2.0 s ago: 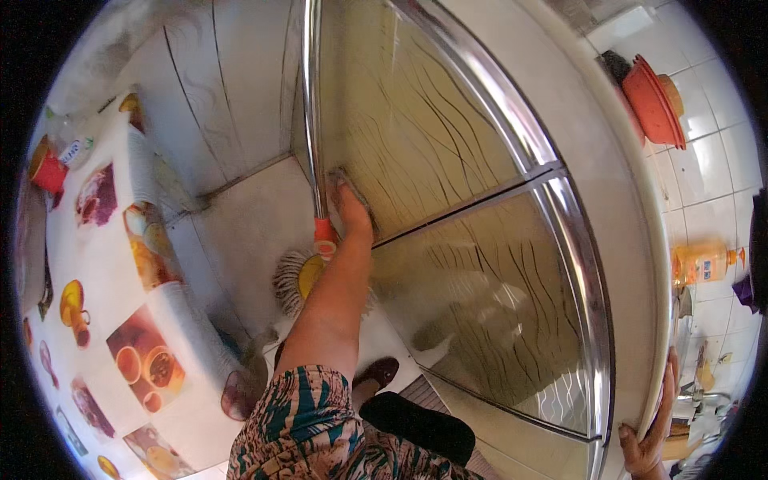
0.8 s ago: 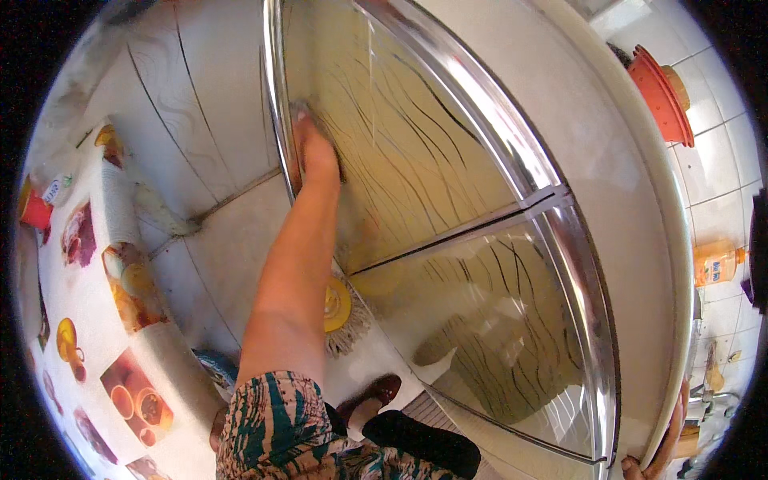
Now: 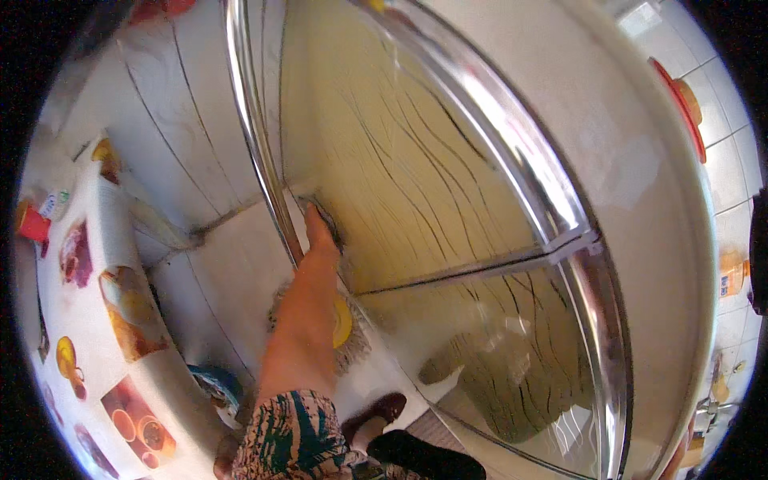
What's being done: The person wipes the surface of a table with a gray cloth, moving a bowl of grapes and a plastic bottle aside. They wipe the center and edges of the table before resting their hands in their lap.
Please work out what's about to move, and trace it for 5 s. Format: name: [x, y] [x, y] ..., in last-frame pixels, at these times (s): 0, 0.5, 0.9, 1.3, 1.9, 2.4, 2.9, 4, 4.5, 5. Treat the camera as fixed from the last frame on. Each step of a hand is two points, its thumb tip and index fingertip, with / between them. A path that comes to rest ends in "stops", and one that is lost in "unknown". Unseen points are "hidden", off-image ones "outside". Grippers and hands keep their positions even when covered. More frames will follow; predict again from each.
gray cloth: [324, 221] [327, 222] [319, 227] [350, 90] [293, 112] [342, 240] [342, 29] [315, 7] [322, 33] [479, 309]
left hand: [307, 204]/[320, 204] [312, 203]/[328, 203] [303, 206]/[322, 201] [337, 78]/[306, 70] [272, 92]/[284, 89] [324, 222]/[336, 216] [355, 10]/[322, 12] [331, 6]/outside [346, 26]/[317, 18] [486, 322]/[501, 285]
right hand: outside/[684, 425] outside/[687, 420] outside/[684, 429] outside/[685, 423] outside/[681, 441] outside/[680, 425] [621, 476]/[676, 416] outside/[673, 417] [616, 476]/[673, 417] [631, 451]/[684, 405]

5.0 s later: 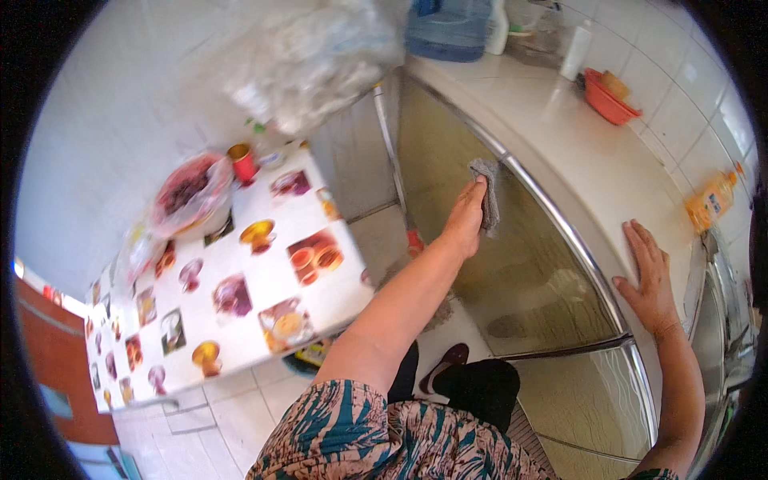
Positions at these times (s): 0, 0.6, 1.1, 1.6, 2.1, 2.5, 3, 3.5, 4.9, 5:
gray cloth: [486, 192] [272, 292] [271, 307] [271, 307] [271, 307] [271, 307] [270, 301] stops
left hand: [478, 178]/[491, 181] [273, 302]/[258, 272] [182, 326]/[190, 309] [192, 350]/[190, 338] [195, 338]/[190, 329] [191, 344]/[186, 332] [196, 344]/[189, 333] stops
right hand: [621, 284]/[629, 225] [627, 256]/[629, 218] [483, 347]/[477, 330] [450, 366]/[444, 354] [406, 363]/[402, 357] [408, 348]/[398, 341] [264, 321]/[258, 308] [287, 328]/[284, 319] [284, 306]/[284, 305] [281, 315]/[282, 312]

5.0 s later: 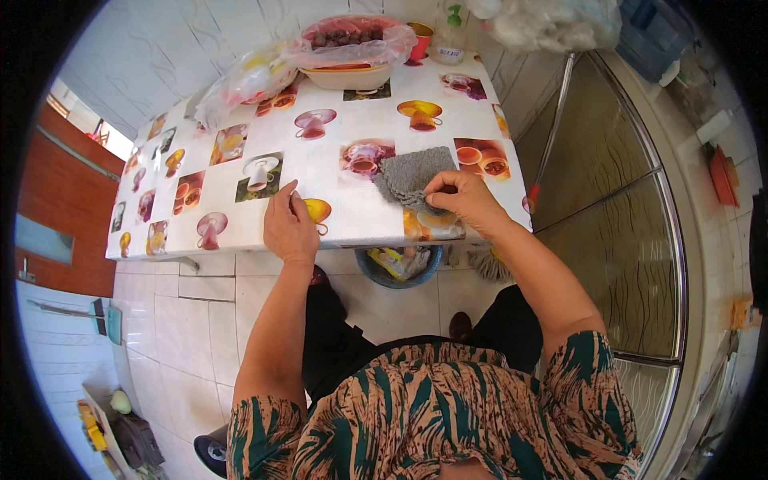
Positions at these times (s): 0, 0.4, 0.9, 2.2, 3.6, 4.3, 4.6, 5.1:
gray cloth: [416, 178] [419, 176] [424, 179] [501, 170] [388, 128] [420, 83] [445, 92] [473, 76]
left hand: [295, 196]/[294, 185] [401, 219]/[398, 206] [396, 236]/[400, 225] [310, 184]/[296, 173] [253, 198]/[250, 194] [251, 205]/[248, 199] [249, 207]/[247, 199] [247, 212]/[245, 204]
right hand: [427, 200]/[426, 198] [423, 207]/[427, 204] [462, 155]/[461, 157] [477, 187]/[489, 154] [369, 156]/[363, 125] [396, 98]/[399, 76] [427, 105]/[434, 82] [473, 85]/[476, 67]

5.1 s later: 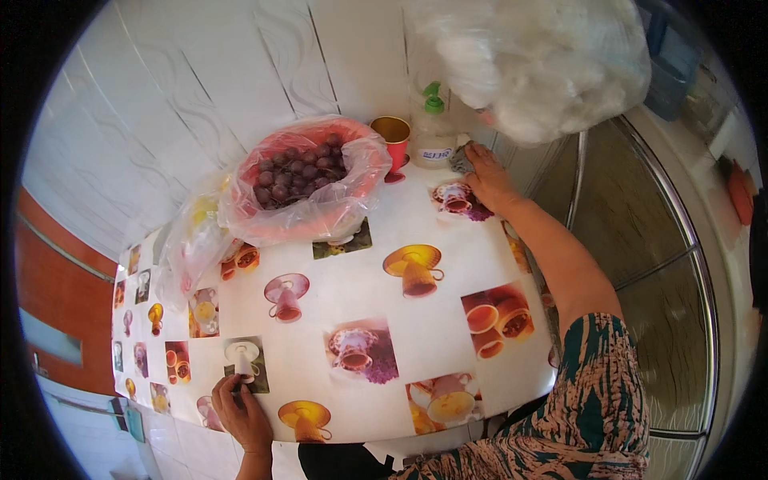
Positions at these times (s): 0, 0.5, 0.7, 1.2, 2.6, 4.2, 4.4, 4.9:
gray cloth: [466, 160] [469, 145] [469, 145] [471, 151] [326, 402] [494, 372] [529, 362] [337, 406]
left hand: [242, 390]/[237, 380] [244, 395]/[240, 383] [243, 395]/[239, 384] [245, 388]/[241, 378] [239, 370]/[239, 357] [235, 368]/[235, 355] [238, 367]/[238, 356] [235, 376]/[239, 365]
right hand: [468, 174]/[467, 148] [467, 155]/[463, 134] [465, 155]/[464, 134] [469, 162]/[474, 141] [315, 438]/[292, 407] [502, 386]/[477, 379] [533, 379]/[514, 365] [344, 421]/[302, 411]

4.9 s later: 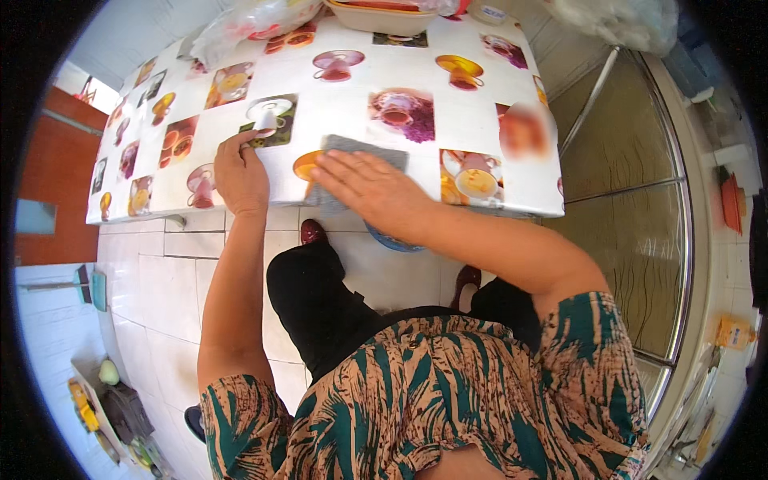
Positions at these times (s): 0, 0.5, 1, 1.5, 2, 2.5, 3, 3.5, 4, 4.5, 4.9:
gray cloth: [358, 170] [379, 170] [516, 182] [535, 193] [552, 207] hidden hidden hidden [518, 239] hidden hidden
left hand: [244, 146]/[251, 136] [239, 145]/[250, 135] [247, 139]/[255, 131] [231, 145]/[239, 136] [224, 150]/[233, 141] [222, 153]/[232, 146] [219, 174]/[227, 169] [227, 164]/[231, 162] [238, 149]/[243, 143] [240, 152]/[245, 145] [228, 171]/[234, 167]
right hand: [356, 194]/[320, 169] [388, 196]/[354, 166] [501, 207]/[503, 169] [519, 218]/[545, 181] [562, 209]/[551, 194] [511, 225]/[498, 223] [500, 222]/[482, 219] [508, 214]/[486, 208] [527, 230]/[511, 220] [548, 192]/[532, 193] [519, 184]/[504, 186]

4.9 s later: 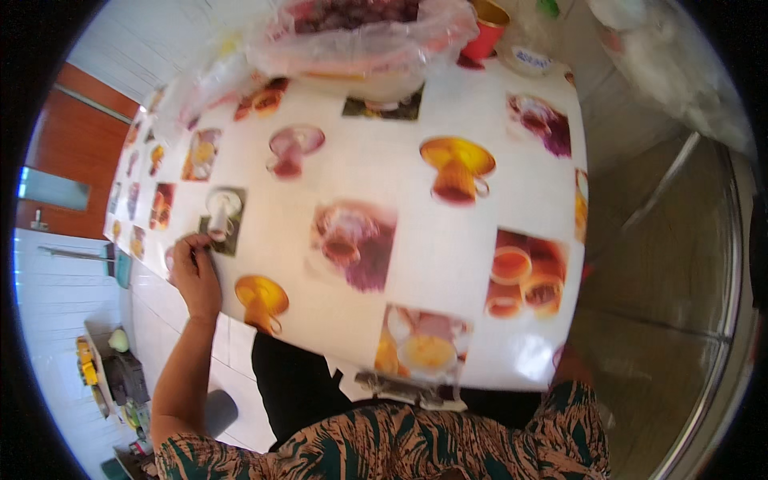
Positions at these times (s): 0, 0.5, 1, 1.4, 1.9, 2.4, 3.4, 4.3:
gray cloth: hidden hidden hidden [628, 352] [320, 291] [524, 241] [419, 187] [472, 147]
left hand: [198, 247]/[203, 242] [194, 246]/[201, 240] [203, 230]/[207, 225] [209, 222]/[211, 217] [216, 222]/[214, 216] [213, 225]/[212, 219] [204, 236]/[208, 229] [207, 233]/[208, 227]
right hand: [530, 273]/[515, 267] [530, 278]/[517, 271] [549, 307]/[536, 297] [616, 371]/[622, 339] [319, 328]/[297, 278] [503, 276]/[530, 229] [409, 224]/[414, 173] [456, 182]/[475, 135]

